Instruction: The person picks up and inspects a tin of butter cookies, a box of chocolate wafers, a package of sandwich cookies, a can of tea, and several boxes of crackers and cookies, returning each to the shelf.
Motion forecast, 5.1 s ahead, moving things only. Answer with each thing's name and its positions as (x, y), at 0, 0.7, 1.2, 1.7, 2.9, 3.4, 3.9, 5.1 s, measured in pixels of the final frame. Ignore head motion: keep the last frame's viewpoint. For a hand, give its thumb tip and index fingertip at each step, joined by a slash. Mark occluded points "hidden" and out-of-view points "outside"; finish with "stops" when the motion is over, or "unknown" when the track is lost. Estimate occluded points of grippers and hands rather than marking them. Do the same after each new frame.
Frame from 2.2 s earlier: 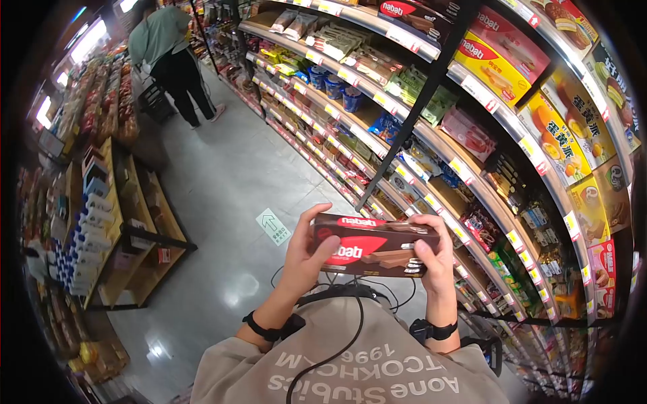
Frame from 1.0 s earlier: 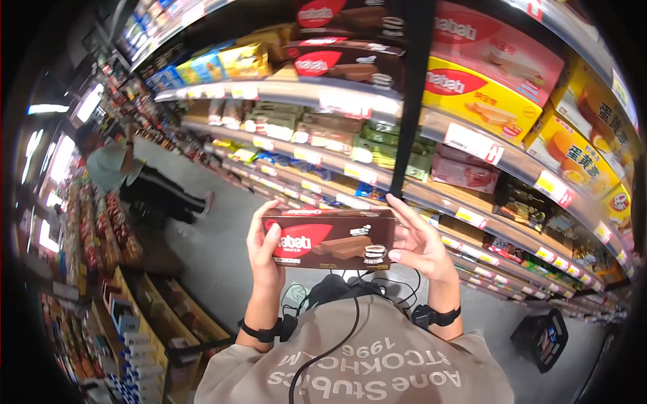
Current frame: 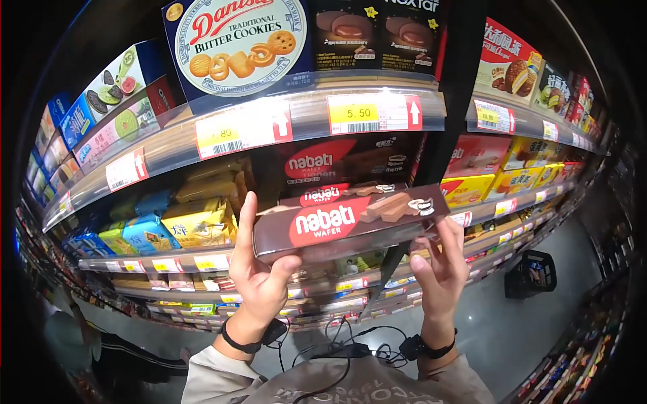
brown Nabati chocolate wafer box: (349, 224) (350, 264) (339, 192) (341, 181) (368, 174) hidden hidden hidden
left hand: (301, 262)/(242, 196) (318, 296)/(238, 244) (294, 221)/(240, 165) (286, 174)/(262, 144) (371, 338)/(333, 308) (499, 304)/(507, 293) (533, 277)/(534, 276) (575, 241)/(574, 241)
right hand: (413, 261)/(432, 219) (387, 289)/(433, 250) (393, 259)/(402, 223) (385, 247)/(388, 214) (471, 290)/(466, 269) (533, 308)/(532, 302) (541, 323)/(538, 323) (534, 356)/(531, 356)

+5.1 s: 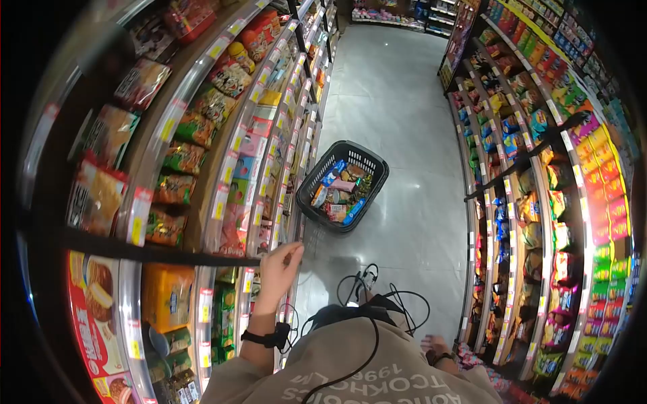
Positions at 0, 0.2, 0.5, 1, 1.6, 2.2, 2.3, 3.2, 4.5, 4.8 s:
blue Oreo cookie box: (334, 174) (334, 174) (334, 174) (334, 174) (334, 170) (353, 140) (356, 127) (420, 111) (453, 351) (421, 375)
left hand: (300, 250)/(298, 246) (318, 194)/(315, 192) (322, 162)/(324, 165) (324, 169)/(325, 173) (331, 179)/(329, 179) (350, 144)/(351, 150) (353, 132)/(354, 139) (420, 124)/(390, 135) (476, 371)/(466, 369) (448, 395)/(437, 393)
right hand: (429, 334)/(425, 336) (456, 270)/(453, 269) (463, 231)/(458, 234) (477, 217)/(476, 223) (482, 210)/(484, 213) (450, 132)/(448, 132) (441, 120)/(438, 119) (429, 102)/(405, 98) (386, 247)/(385, 252) (349, 223)/(349, 227)

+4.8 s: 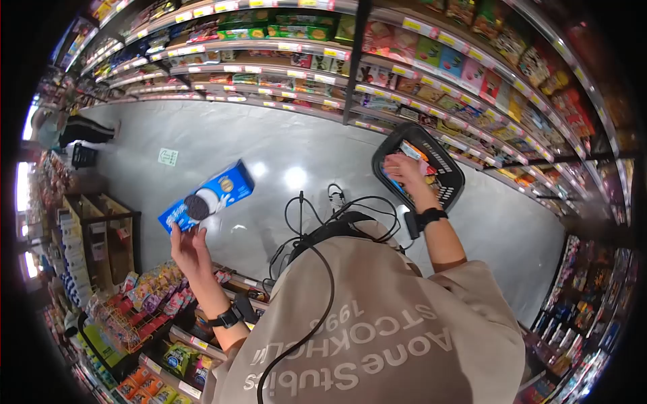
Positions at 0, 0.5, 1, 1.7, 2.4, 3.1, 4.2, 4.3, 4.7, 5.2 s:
blue Oreo cookie box: (206, 198) (194, 146) (130, 156) (92, 201) (86, 204) (75, 165) (53, 149) (50, 146) (53, 133) (59, 108)
left hand: (173, 227)/(179, 216) (164, 177)/(162, 166) (117, 184)/(118, 175) (90, 221)/(88, 215) (83, 222)/(83, 223) (70, 181)/(69, 185) (47, 162)/(46, 155) (44, 159)/(42, 152) (46, 145)/(45, 139) (50, 119)/(49, 113)
right hand: (391, 156)/(387, 157) (309, 75)/(299, 67) (147, 123)/(152, 98) (88, 180)/(95, 158) (82, 181)/(88, 172) (74, 144)/(78, 140) (50, 148)/(55, 131) (47, 146)/(53, 127) (52, 128)/(57, 113) (60, 105)/(64, 93)

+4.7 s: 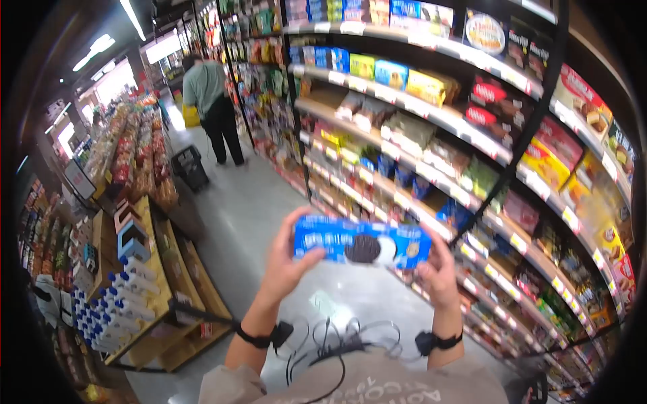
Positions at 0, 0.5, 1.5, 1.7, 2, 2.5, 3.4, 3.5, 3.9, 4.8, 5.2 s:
blue Oreo cookie box: (362, 243) (363, 177) (301, 87) (314, 71) (329, 49) (338, 48) (338, 49) (338, 49) hidden hidden hidden
left hand: (327, 253)/(310, 210) (335, 168)/(326, 139) (270, 87)/(265, 77) (283, 73)/(280, 63) (299, 51)/(299, 42) (310, 44)/(312, 38) (303, 83)/(307, 79) (312, 101)/(317, 98) (360, 194)/(364, 196) (455, 296)/(453, 297) (462, 302)/(460, 304)
right hand: (419, 266)/(422, 225) (400, 191)/(404, 168) (305, 87)/(318, 76) (314, 74)/(326, 61) (327, 54)/(341, 43) (336, 50)/(344, 37) (342, 110)/(354, 100) (346, 137)/(363, 135) (297, 308)/(295, 310) (409, 401)/(406, 401) (347, 390)/(347, 390)

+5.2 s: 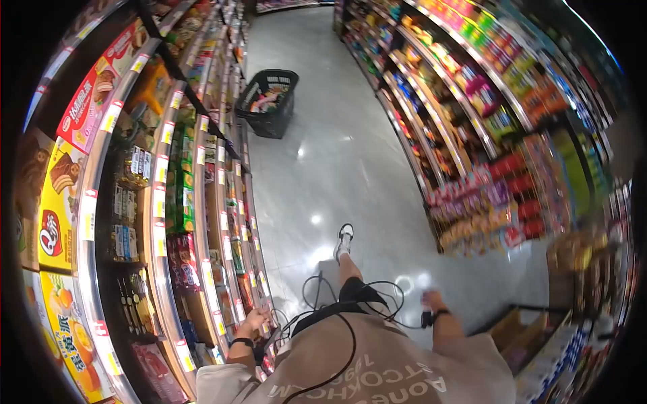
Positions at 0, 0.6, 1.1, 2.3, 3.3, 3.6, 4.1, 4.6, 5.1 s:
green can with a silver lid: hidden hidden hidden (267, 102) (262, 65) (236, 62) (325, 106) (373, 165) (375, 218)
left hand: (266, 313)/(268, 312) (247, 218)/(247, 218) (239, 175)/(239, 179) (241, 125)/(244, 133) (249, 95)/(244, 102) (281, 96)/(267, 106) (339, 92)/(326, 122) (401, 159)/(353, 177) (399, 211)/(371, 252)
right hand: (419, 297)/(418, 296) (368, 139)/(367, 141) (333, 101)/(332, 105) (264, 103)/(272, 101) (265, 60)/(264, 63) (243, 51)/(230, 59) (312, 84)/(305, 119) (334, 112)/(338, 129) (365, 194)/(356, 239)

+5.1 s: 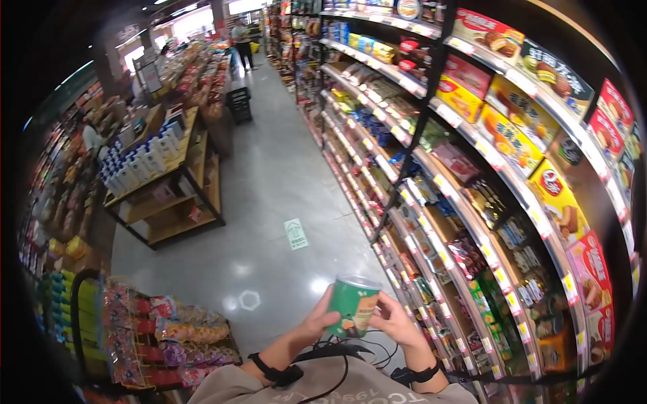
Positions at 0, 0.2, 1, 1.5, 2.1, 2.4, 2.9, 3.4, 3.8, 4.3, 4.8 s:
green can with a silver lid: (353, 307) (355, 297) (352, 353) (424, 390) (508, 393) (553, 357) (562, 334) (561, 325) (560, 321) hidden hidden
left hand: (338, 311)/(347, 287) (344, 308)/(346, 282) (349, 383)/(341, 337) outside/(419, 370) outside/(497, 381) outside/(484, 394) outside/(475, 391) outside/(471, 387) (460, 403)/(472, 386) (468, 400)/(480, 388) outside
right hand: (369, 318)/(363, 292) (373, 303)/(356, 282) (354, 366)/(361, 335) outside/(436, 371) outside/(521, 380) (547, 362)/(562, 350) (560, 336)/(567, 335) (563, 325)/(570, 322) (564, 317)/(572, 311) (523, 398)/(535, 392) outside

